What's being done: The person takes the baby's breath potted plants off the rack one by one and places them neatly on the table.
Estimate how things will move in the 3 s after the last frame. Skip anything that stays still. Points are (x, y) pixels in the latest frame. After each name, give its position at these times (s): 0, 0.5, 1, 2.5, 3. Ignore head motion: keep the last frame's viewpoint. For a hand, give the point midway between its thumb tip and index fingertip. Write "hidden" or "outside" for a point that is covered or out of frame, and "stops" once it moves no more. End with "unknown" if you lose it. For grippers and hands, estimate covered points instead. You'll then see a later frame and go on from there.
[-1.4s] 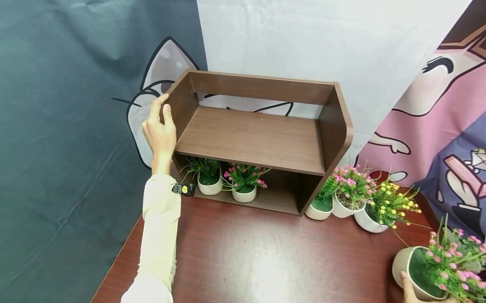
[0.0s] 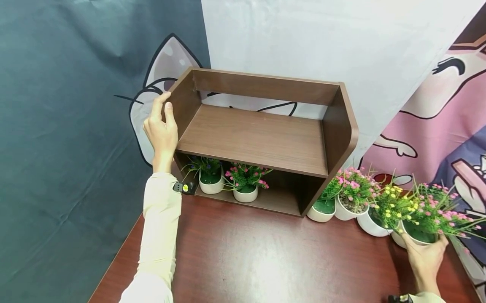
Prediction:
right hand: (426, 233) (428, 235) (411, 259) (269, 228) (250, 197)

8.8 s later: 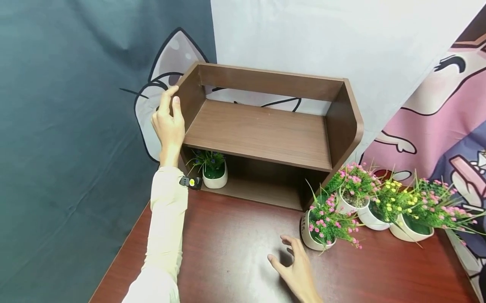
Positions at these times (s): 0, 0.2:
right hand: (274, 248) (265, 238)

